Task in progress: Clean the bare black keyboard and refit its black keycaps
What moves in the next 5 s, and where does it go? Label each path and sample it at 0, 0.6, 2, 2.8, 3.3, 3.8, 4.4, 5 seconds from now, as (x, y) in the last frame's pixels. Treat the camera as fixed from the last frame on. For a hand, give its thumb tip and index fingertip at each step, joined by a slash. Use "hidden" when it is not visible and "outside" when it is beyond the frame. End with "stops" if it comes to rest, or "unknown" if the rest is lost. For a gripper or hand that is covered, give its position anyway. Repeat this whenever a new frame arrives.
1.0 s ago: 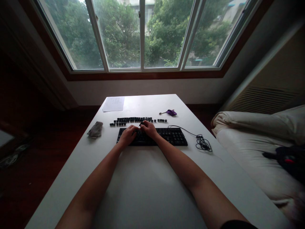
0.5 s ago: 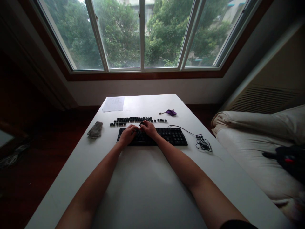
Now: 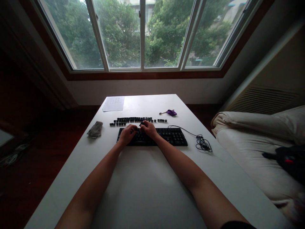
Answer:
black keycap: (136, 128) (127, 123) hidden (128, 124) stops
left hand: (136, 132)/(137, 129) (128, 125)/(128, 123) (134, 127)/(136, 127) (138, 135)/(139, 134) (138, 135)/(138, 134) (138, 135)/(138, 134) (139, 133)/(139, 131) (138, 131)/(139, 128)
right hand: (141, 125)/(142, 127) (142, 126)/(142, 127) (145, 124)/(144, 125) (142, 127)/(142, 127) (142, 129)/(141, 129) (145, 132)/(145, 131) (142, 127)/(143, 126) (140, 126)/(141, 125)

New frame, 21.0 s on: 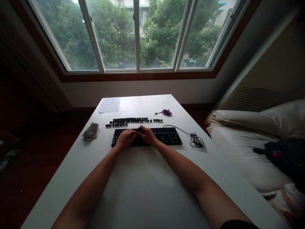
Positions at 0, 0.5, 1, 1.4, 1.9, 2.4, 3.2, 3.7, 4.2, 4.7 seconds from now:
left hand: (135, 136)/(137, 134) (135, 136)/(137, 135) (136, 135)/(137, 134) (135, 136)/(136, 131) (133, 134)/(135, 128) (132, 131)/(134, 130) (132, 131)/(132, 130) (133, 133)/(134, 129) stops

